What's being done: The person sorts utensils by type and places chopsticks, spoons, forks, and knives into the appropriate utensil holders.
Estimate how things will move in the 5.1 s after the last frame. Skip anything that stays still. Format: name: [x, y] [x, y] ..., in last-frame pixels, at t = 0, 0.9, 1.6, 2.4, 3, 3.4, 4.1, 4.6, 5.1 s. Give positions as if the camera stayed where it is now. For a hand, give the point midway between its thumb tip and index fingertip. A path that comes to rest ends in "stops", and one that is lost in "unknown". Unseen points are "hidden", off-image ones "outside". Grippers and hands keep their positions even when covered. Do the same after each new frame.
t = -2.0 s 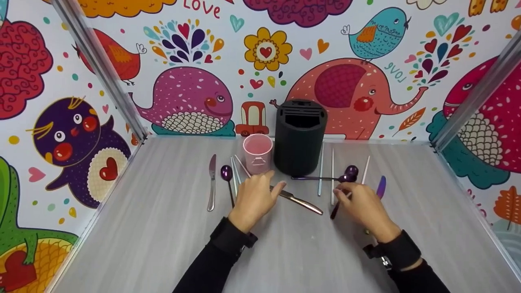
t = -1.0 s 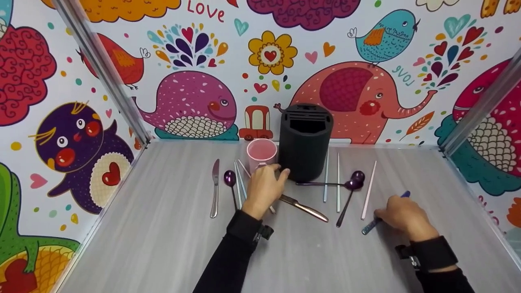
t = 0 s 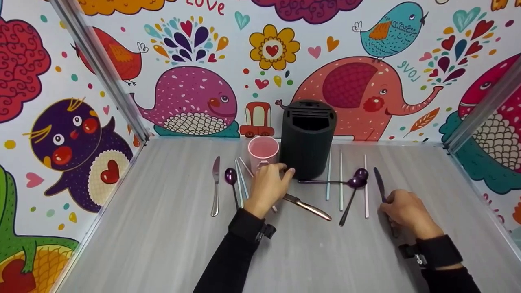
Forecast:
iridescent blue-purple knife: [385, 202] [309, 170] [282, 122] [258, 149] [271, 140] [261, 142] stops
left hand: [289, 171] [291, 161] [255, 160] [257, 160] [256, 161] [259, 159] [261, 150] [290, 154] [294, 148]
right hand: [385, 212] [305, 185] [277, 136] [260, 164] [265, 164] [281, 177] [356, 165] [368, 179] [363, 190]

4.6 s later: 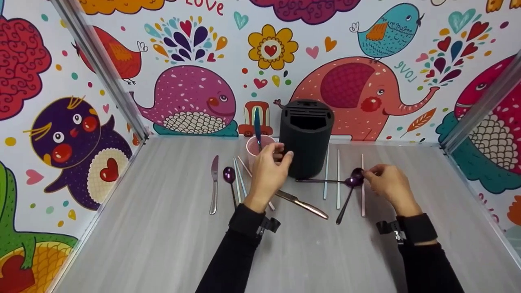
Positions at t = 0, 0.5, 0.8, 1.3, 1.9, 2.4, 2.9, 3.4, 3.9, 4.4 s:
long purple spoon: [348, 197] [348, 197] [348, 197] [349, 194] [357, 190] [358, 177] [348, 132] [317, 98] [299, 123] hidden
right hand: [364, 178] [359, 189] [352, 191] [351, 197] [355, 191] [358, 178] [346, 135] [315, 99] [290, 122] [292, 132]

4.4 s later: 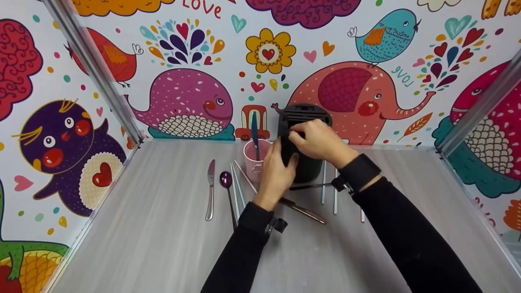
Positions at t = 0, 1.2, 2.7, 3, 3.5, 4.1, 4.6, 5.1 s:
long purple spoon: [322, 186] [323, 184] [339, 193] [340, 187] [343, 161] [345, 122] [313, 112] [299, 129]
right hand: [290, 136] [330, 175] [340, 192] [341, 184] [342, 161] [343, 126] [310, 117] [293, 130]

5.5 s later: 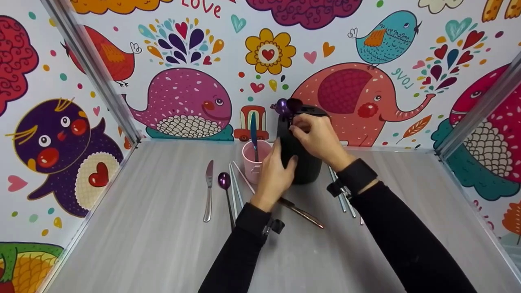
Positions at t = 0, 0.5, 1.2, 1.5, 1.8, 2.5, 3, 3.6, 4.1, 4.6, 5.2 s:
pink chopstick: [361, 221] [361, 221] [361, 221] [361, 221] [361, 221] [366, 192] [362, 187] [373, 153] [396, 110] [363, 105] [334, 122]
right hand: [291, 130] [291, 136] [329, 136] [357, 152] [359, 185] [361, 197] [357, 191] [366, 158] [376, 117] [353, 110] [333, 125]

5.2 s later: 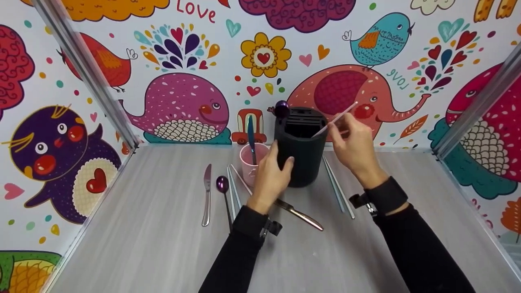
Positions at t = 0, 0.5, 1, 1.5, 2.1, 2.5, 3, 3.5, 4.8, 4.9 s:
pink chopstick: [330, 124] [319, 133] stops
pale green chopstick: [339, 187] [339, 187] [339, 187] [339, 187] [344, 188] [344, 168] [364, 149] [375, 137] [347, 121] [344, 121]
right hand: [330, 126] [323, 137] [335, 158] [340, 184] [341, 193] [342, 175] [358, 157] [365, 140] [344, 124] [343, 123]

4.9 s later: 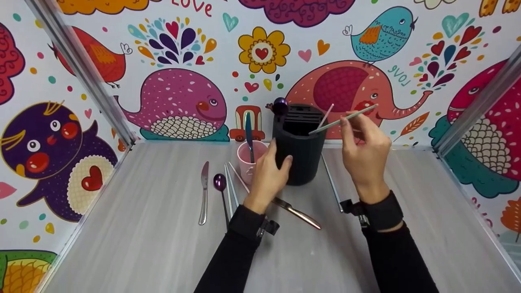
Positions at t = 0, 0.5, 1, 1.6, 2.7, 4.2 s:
pale green chopstick: [344, 120] [328, 123] [320, 129] stops
light blue chopstick: [332, 181] [332, 181] [332, 181] [332, 181] [331, 179] [339, 152]
right hand: [342, 122] [330, 124] [322, 134] [337, 152] [328, 182] [334, 163]

